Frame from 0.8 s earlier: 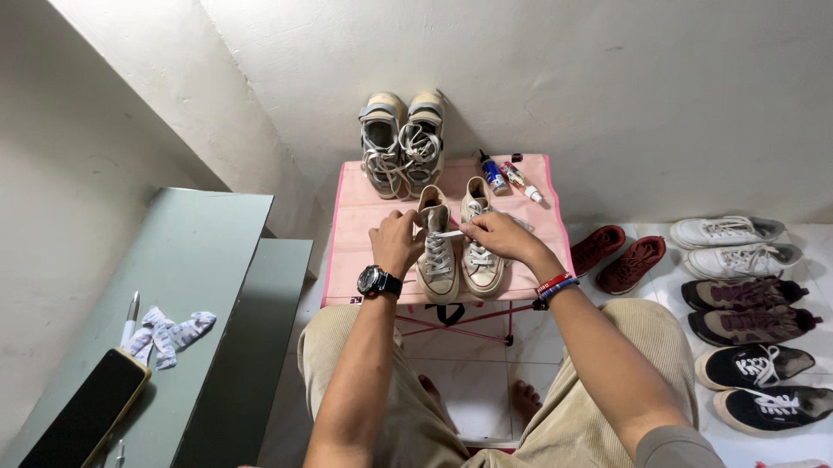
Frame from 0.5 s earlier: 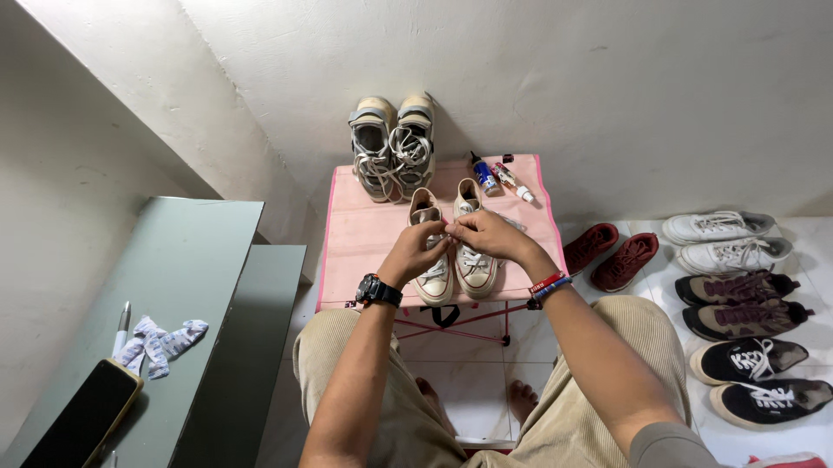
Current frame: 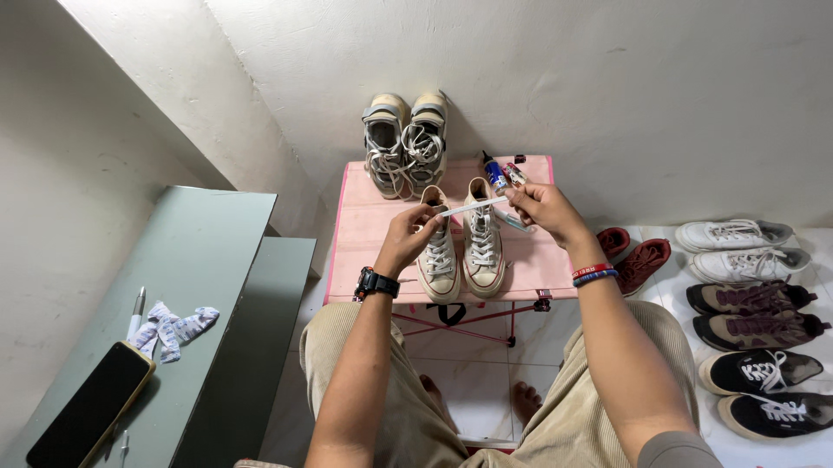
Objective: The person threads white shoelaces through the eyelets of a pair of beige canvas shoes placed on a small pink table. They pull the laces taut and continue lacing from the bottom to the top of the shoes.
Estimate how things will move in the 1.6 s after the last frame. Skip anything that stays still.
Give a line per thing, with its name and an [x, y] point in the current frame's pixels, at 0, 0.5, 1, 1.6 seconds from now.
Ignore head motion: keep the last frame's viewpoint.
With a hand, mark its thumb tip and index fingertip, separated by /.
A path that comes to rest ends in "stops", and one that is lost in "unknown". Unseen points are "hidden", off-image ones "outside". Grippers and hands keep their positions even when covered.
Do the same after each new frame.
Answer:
white shoelace: [469, 207] [478, 213] [460, 233] [451, 227]
left hand: [445, 218]/[441, 218] [447, 231]/[450, 228] [456, 227]/[442, 235] [440, 225]/[439, 225]
right hand: [508, 189]/[510, 206] [511, 176]/[513, 176] [471, 226]/[467, 224] [455, 227]/[453, 224]

